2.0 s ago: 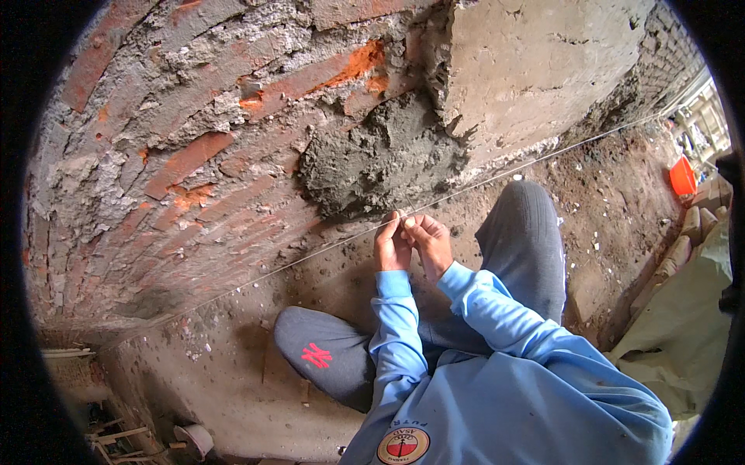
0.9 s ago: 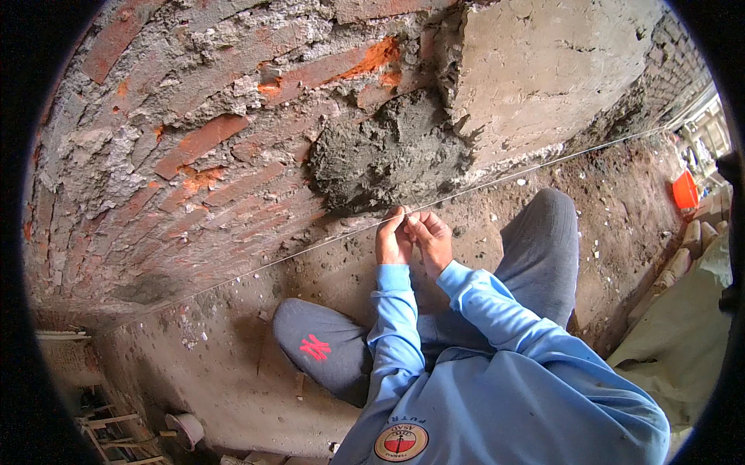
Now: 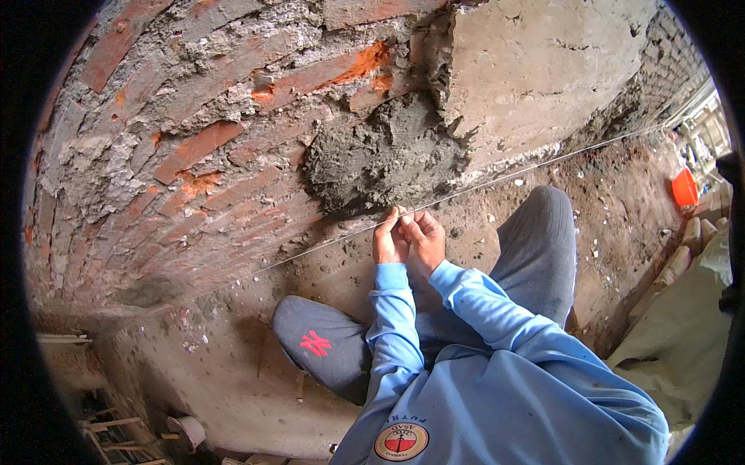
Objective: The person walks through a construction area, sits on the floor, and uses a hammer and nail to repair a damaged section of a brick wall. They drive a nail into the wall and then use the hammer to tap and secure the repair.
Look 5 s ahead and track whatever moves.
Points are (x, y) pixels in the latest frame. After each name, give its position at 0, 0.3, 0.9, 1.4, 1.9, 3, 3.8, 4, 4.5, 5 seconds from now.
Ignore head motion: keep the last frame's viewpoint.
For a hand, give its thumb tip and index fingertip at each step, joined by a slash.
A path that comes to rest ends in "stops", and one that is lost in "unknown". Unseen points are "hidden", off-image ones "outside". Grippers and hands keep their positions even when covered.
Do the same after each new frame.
left hand: (392, 210)/(397, 212) (390, 210)/(396, 211) (392, 209)/(395, 208) (392, 208)/(395, 207) (392, 207)/(395, 207) (392, 220)/(395, 216) (401, 227)/(398, 224) stops
right hand: (406, 218)/(405, 225) (406, 216)/(405, 223) (405, 216)/(404, 222) (405, 215)/(404, 222) (405, 215)/(405, 224) (427, 219)/(423, 220) (418, 219)/(417, 221) stops

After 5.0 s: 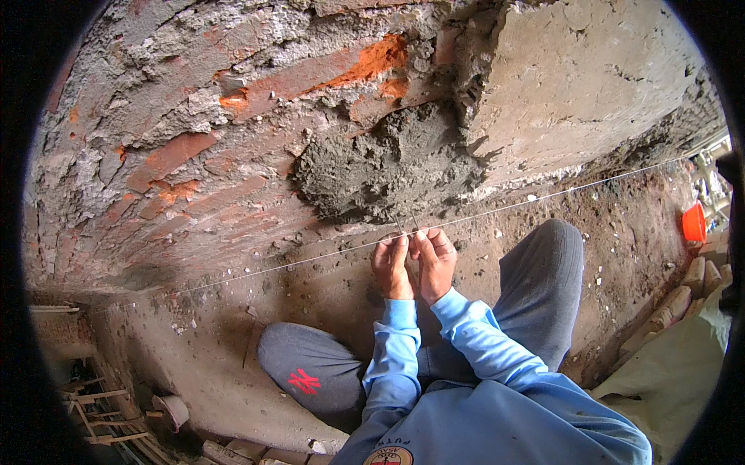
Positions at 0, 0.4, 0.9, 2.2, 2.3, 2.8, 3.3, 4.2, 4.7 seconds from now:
left hand: (402, 238)/(402, 237) (403, 237)/(403, 238) (402, 237)/(403, 239) (376, 252)/(375, 243) (369, 254)/(368, 245) (351, 299)/(357, 294) (286, 397)/(287, 398) (264, 357)/(279, 324) (108, 67)/(168, 69)
right hand: (421, 235)/(417, 236) (420, 235)/(417, 237) (420, 235)/(417, 239) (407, 249)/(403, 246) (411, 251)/(408, 249) (450, 265)/(444, 270) (493, 331)/(487, 331) (514, 245)/(487, 230) outside

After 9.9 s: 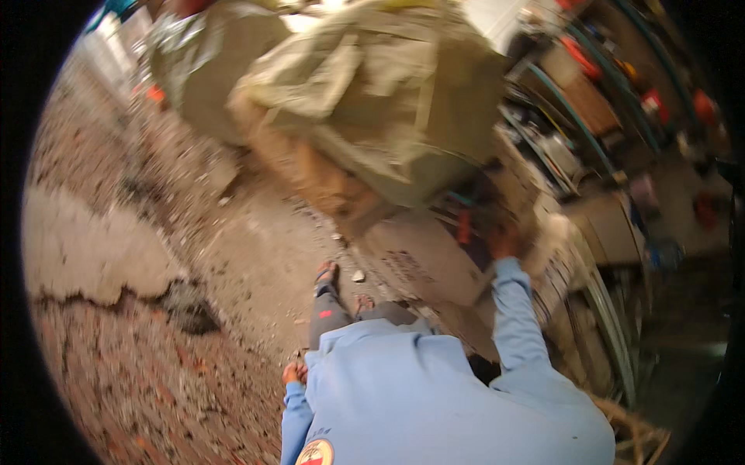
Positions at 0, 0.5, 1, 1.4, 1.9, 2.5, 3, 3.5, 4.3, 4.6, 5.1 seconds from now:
thin metal nail: hidden hidden (488, 233) (226, 284) hidden hidden (207, 300) (209, 301) (209, 303) (210, 302) hidden
left hand: (291, 361)/(292, 364) (285, 356)/(285, 355) (294, 296)/(295, 287) (245, 281)/(249, 264) (192, 316)/(199, 307) (272, 312)/(281, 317) (267, 318)/(271, 323) (262, 322)/(266, 327) stops
right hand: (494, 228)/(499, 220) (507, 234)/(510, 229) (499, 230)/(498, 220) (236, 273)/(235, 266) (198, 285)/(202, 286) (211, 291)/(216, 289) (206, 298)/(212, 296) (209, 299)/(212, 299) (209, 299)/(213, 300) (211, 300)/(214, 300) (244, 290)/(247, 291)

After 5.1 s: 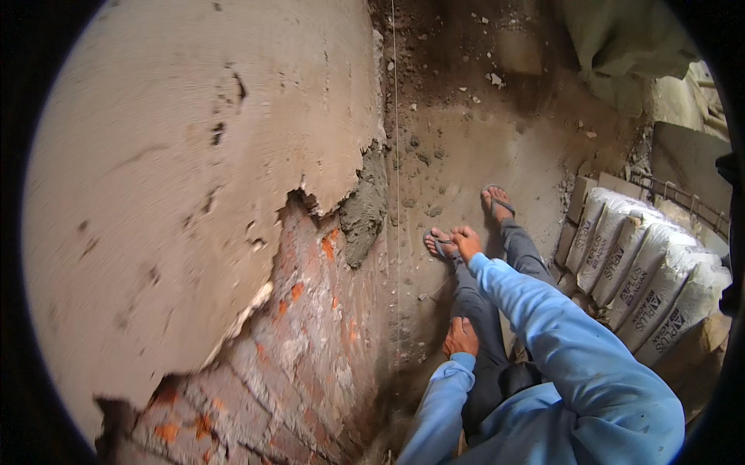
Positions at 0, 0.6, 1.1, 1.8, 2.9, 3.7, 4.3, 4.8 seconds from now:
left hand: (466, 320)/(462, 323) (506, 311)/(508, 315) (531, 343)/(527, 344) (427, 380)/(437, 373) outside unknown
right hand: (453, 233)/(453, 233) (507, 318)/(507, 319) (550, 340)/(552, 332) (473, 364)/(474, 355) unknown

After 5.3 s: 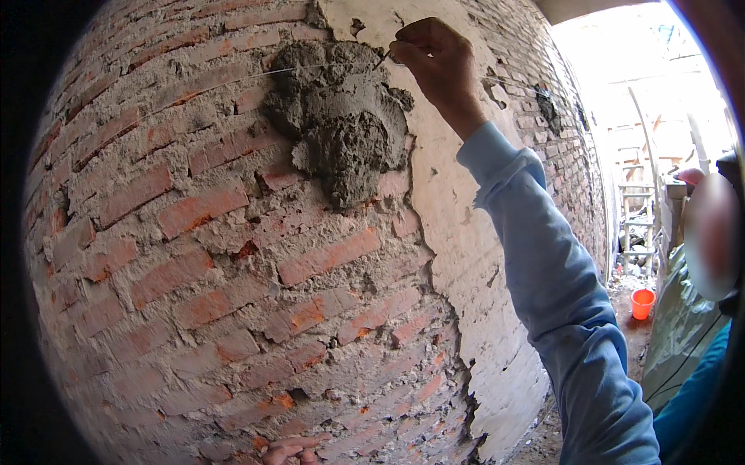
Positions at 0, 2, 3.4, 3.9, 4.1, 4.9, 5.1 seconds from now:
thin metal nail: (382, 60) hidden hidden (361, 80) (357, 81) (365, 80) (365, 81)
dark metal nail: hidden hidden (342, 80) (329, 101) (332, 94) stops
left hand: (307, 453)/(296, 448) outside (351, 96)/(345, 86) (341, 101)/(331, 98) (344, 95)/(331, 92) (345, 90)/(333, 83) (345, 90)/(334, 81)

